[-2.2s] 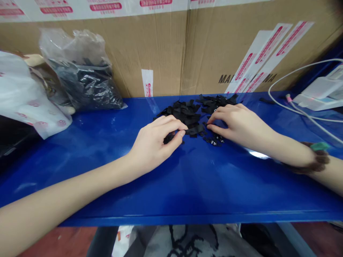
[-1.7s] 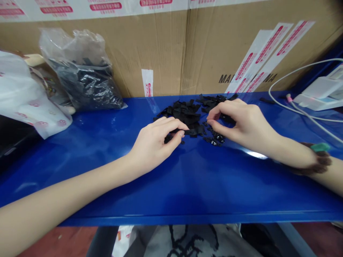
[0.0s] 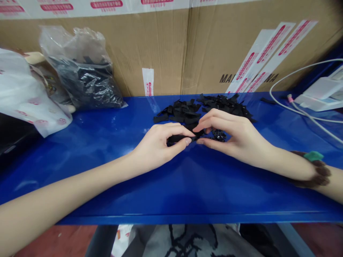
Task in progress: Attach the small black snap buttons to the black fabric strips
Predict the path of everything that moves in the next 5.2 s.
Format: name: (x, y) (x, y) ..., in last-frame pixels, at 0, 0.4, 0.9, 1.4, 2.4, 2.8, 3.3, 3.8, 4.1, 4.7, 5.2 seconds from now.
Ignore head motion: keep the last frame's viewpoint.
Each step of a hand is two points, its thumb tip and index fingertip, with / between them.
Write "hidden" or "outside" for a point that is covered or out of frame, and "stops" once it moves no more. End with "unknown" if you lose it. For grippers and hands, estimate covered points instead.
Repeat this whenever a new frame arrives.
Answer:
black fabric strip: (195, 136) (191, 143) (186, 157) (185, 157) (184, 158) (183, 157) (182, 157) (184, 157) (184, 154) (191, 141) (192, 145)
left hand: (191, 141)/(195, 141) (188, 133)/(190, 141) (185, 143)/(186, 145) (184, 142)/(183, 142) (182, 144)/(189, 144) (186, 147)/(188, 146) (184, 142)/(188, 143) (187, 144)/(190, 145) (188, 140)/(191, 140) (186, 136)/(195, 138) (190, 142)/(188, 143)
right hand: (202, 141)/(198, 134) (202, 143)/(200, 144) (201, 147)/(198, 148) (200, 148)/(197, 149) (200, 148)/(197, 149) (198, 148)/(197, 148) (197, 147)/(197, 147) (197, 145)/(198, 146) (197, 143)/(200, 142) (199, 140)/(197, 140) (197, 146)/(197, 147)

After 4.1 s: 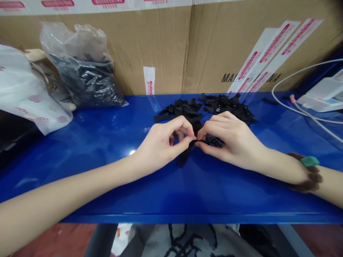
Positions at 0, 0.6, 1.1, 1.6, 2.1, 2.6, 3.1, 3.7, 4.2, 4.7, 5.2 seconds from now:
black fabric strip: (185, 153) (193, 140) (193, 144) (194, 142) (195, 137) (195, 141) (194, 140) (208, 118) (233, 109) hidden hidden
black fabric strip: hidden hidden hidden hidden hidden hidden hidden hidden hidden (216, 114) (187, 153)
left hand: (190, 140)/(192, 140) (188, 135)/(197, 137) (191, 142)/(190, 143) (191, 142)/(188, 144) (191, 141)/(190, 139) (194, 144)/(192, 142) (192, 145)/(191, 142) (182, 137)/(181, 132) (182, 138)/(181, 137) (183, 135)/(182, 129) (193, 140)/(195, 141)
right hand: (199, 142)/(202, 142) (200, 139)/(198, 139) (198, 145)/(199, 146) (197, 146)/(198, 145) (200, 141)/(197, 138) (198, 143)/(198, 142) (198, 142)/(197, 141) (214, 116)/(218, 115) (236, 104)/(244, 105) (218, 110)/(222, 108) (206, 142)/(208, 143)

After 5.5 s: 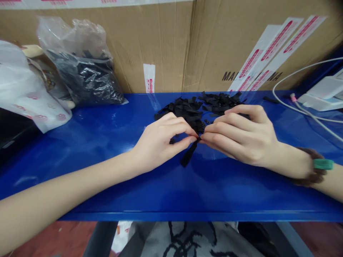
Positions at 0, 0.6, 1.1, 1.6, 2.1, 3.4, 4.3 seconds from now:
left hand: (195, 139)/(194, 140) (195, 139)/(194, 140) (191, 139)/(191, 142) (173, 130)/(171, 134) (176, 131)/(179, 130) (176, 132)/(177, 130) (191, 139)/(189, 142)
right hand: (208, 140)/(207, 142) (205, 138)/(209, 139) (204, 140)/(207, 140) (205, 141)/(207, 141) (205, 144)/(206, 143) (204, 145)/(205, 145) (200, 145)/(203, 142)

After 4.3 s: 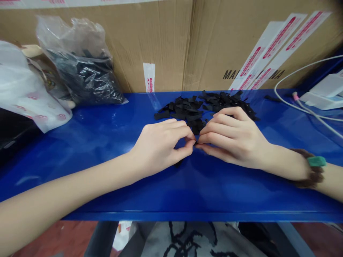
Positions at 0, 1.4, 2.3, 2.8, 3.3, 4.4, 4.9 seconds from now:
black fabric strip: (189, 150) (193, 141) hidden hidden hidden hidden hidden
left hand: (191, 139)/(188, 143) (194, 142)/(190, 141) (187, 139)/(187, 131) (186, 133)/(187, 133) (181, 118)/(182, 121) (181, 132)/(191, 129) (183, 133)/(193, 129)
right hand: (199, 146)/(202, 142) (199, 144)/(203, 141) (203, 134)/(193, 126) (198, 146)/(187, 125) (204, 138)/(190, 111) (212, 124)/(205, 125) (211, 125)/(207, 127)

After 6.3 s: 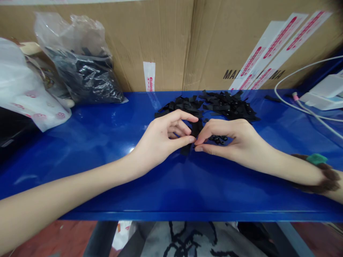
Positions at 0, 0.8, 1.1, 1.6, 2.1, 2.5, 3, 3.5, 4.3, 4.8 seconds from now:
small black snap button: (195, 146) (197, 138) hidden hidden hidden hidden hidden hidden hidden hidden
left hand: (196, 139)/(197, 124) (197, 139)/(198, 129) (196, 139)/(198, 127) (196, 137)/(197, 128) (196, 137)/(198, 129) (196, 138)/(198, 130) (194, 138)/(197, 131) (193, 138)/(198, 134) (192, 140)/(197, 136) (192, 141)/(198, 139)
right hand: (198, 150)/(198, 149) (201, 139)/(204, 140) (200, 139)/(203, 141) (201, 140)/(204, 143) (200, 141)/(204, 145) (200, 143)/(203, 146) (199, 142)/(203, 144) (199, 142)/(203, 144) stops

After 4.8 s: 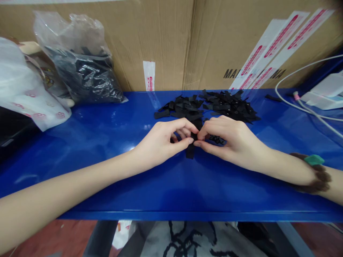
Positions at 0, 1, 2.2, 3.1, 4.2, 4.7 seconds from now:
black fabric strip: (192, 144) (194, 142) (201, 138) (198, 131) (200, 126) (200, 133)
left hand: (192, 140)/(198, 138) (194, 139)/(197, 130) (201, 145)/(195, 143) (198, 136)/(193, 139) (198, 138)/(195, 141) (184, 138)/(178, 133)
right hand: (198, 144)/(201, 145) (203, 142)/(197, 140) (208, 142)/(205, 143) (204, 137)/(203, 136) (207, 132)/(205, 133) (206, 135)/(203, 137)

